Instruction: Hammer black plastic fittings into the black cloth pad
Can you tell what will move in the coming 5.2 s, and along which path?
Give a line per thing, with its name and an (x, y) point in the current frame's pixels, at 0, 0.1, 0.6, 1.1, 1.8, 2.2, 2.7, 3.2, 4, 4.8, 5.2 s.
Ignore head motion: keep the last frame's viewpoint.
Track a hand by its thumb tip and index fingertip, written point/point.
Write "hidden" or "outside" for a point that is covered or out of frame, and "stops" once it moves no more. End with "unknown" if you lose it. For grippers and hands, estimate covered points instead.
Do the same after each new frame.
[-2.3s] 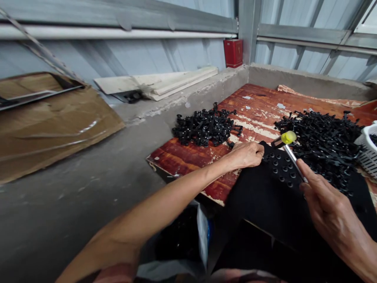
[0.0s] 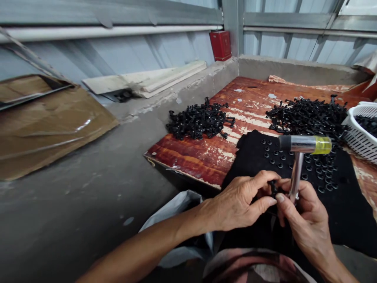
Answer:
yellow-tipped hammer: (295, 187) (297, 191) (300, 201) (311, 202) (311, 201) (310, 201) (308, 202) (308, 201) (307, 201) (300, 164) (301, 160)
black plastic fitting: (273, 189) (275, 192) (276, 205) (254, 170) (257, 163) (258, 162) (257, 163) (257, 163) (257, 165) stops
left hand: (272, 201)/(280, 180) (273, 202)/(279, 184) (267, 210)/(278, 198) (259, 154)/(256, 148) (262, 151)/(259, 146) (262, 151)/(258, 147) (262, 151)/(259, 147) (262, 150)/(259, 146) (262, 152)/(259, 147) (261, 153)/(259, 146) (260, 154)/(260, 146)
right hand: (280, 193)/(282, 189) (280, 197)/(283, 193) (279, 204)/(284, 199) (296, 203)/(297, 202) (295, 204)/(297, 203) (294, 203)/(296, 203) (294, 203)/(295, 202) (293, 204)/(294, 202) (291, 203)/(294, 201) (299, 183)/(295, 155) (303, 180)/(298, 152)

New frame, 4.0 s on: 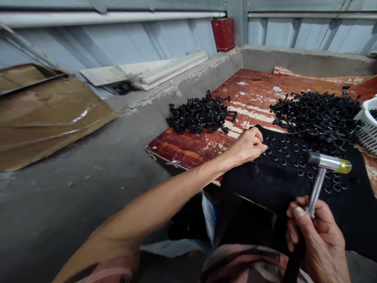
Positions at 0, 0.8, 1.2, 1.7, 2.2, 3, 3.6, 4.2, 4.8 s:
yellow-tipped hammer: (313, 203) (306, 162) (307, 157) (300, 165) (294, 165) (303, 186) (305, 195) (324, 189) (328, 197)
black plastic fitting: (259, 161) (260, 163) (260, 163) (260, 163) (259, 165) (265, 164) (261, 180) (265, 174) (271, 165)
left hand: (265, 147)/(262, 143) (264, 149)/(262, 141) (262, 150)/(262, 141) (262, 151)/(263, 143) (262, 151)/(261, 144) (272, 157)/(266, 147) (264, 177)/(265, 156) (267, 167)/(263, 176) (270, 155)/(265, 163)
right hand: (295, 204)/(298, 201) (304, 182)/(302, 151) (309, 180)/(305, 149) (306, 182)/(297, 155) (307, 185)/(299, 155) (289, 194)/(288, 189) (287, 204)/(291, 200) (306, 192)/(303, 190) (312, 201)/(311, 195)

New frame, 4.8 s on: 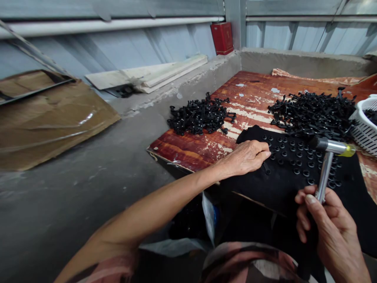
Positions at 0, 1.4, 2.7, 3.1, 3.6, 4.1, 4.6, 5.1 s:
yellow-tipped hammer: (321, 193) (303, 184) (316, 173) (325, 192) (334, 194) stops
black plastic fitting: (268, 164) (269, 164) (270, 165) (261, 156) (254, 160) (261, 172) (251, 106) (278, 163)
left hand: (268, 154)/(262, 162) (268, 155)/(264, 162) (269, 156)/(265, 163) (261, 152)/(267, 146) (247, 161)/(256, 164) (276, 164)/(268, 169) (254, 119)/(246, 130) (276, 163)/(275, 167)
right hand: (306, 197)/(306, 192) (305, 194)/(301, 169) (310, 197)/(305, 163) (323, 202)/(330, 174) (331, 204)/(337, 179) stops

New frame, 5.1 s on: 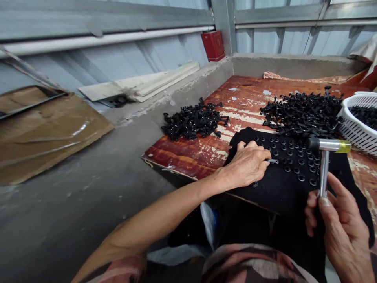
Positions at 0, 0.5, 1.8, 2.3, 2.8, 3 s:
yellow-tipped hammer: (323, 190) (323, 190) (323, 189) (322, 189) (310, 183) (308, 175)
right hand: (320, 197)/(325, 174) (322, 197)/(327, 175) (322, 198)/(327, 174) (321, 196)/(326, 173) (310, 201)/(308, 171) (307, 197)/(305, 164)

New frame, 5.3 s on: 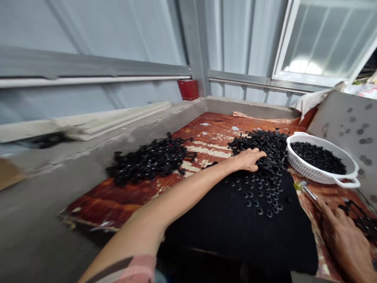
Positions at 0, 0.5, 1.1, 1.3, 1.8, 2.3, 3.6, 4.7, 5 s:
yellow-tipped hammer: hidden (322, 215) (319, 213) (322, 211) (318, 212) (325, 213) (332, 217) stops
bunch of black plastic fittings: (359, 219) (359, 219) (359, 219) (359, 219) (359, 219) hidden outside outside outside
left hand: (254, 167)/(264, 158) (259, 150)/(263, 149) (260, 152)/(261, 146) (273, 150)/(268, 147) (363, 231)/(353, 211) unknown

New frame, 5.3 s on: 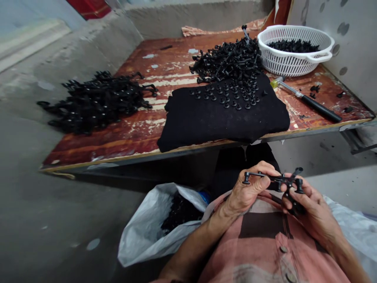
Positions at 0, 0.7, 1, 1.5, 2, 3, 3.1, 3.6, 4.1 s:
bunch of black plastic fittings: (283, 183) (287, 186) (293, 186) (289, 190) (288, 191) (287, 196) (285, 196) (281, 195) (277, 190)
left hand: (271, 180)/(277, 179) (277, 191)/(283, 179) (275, 194)/(278, 175) (269, 188)/(269, 170) (266, 186)/(268, 173) (271, 197)/(272, 181) (271, 197)/(271, 181) (261, 195)/(266, 179) (255, 193)/(264, 179)
right hand: (290, 188)/(286, 178) (289, 190)/(292, 178) (298, 184)/(307, 174) (293, 198)/(303, 192) (292, 197)/(305, 187) (291, 195)/(295, 183) (291, 194)/(294, 182) (297, 190)/(295, 177) (296, 189)/(287, 182)

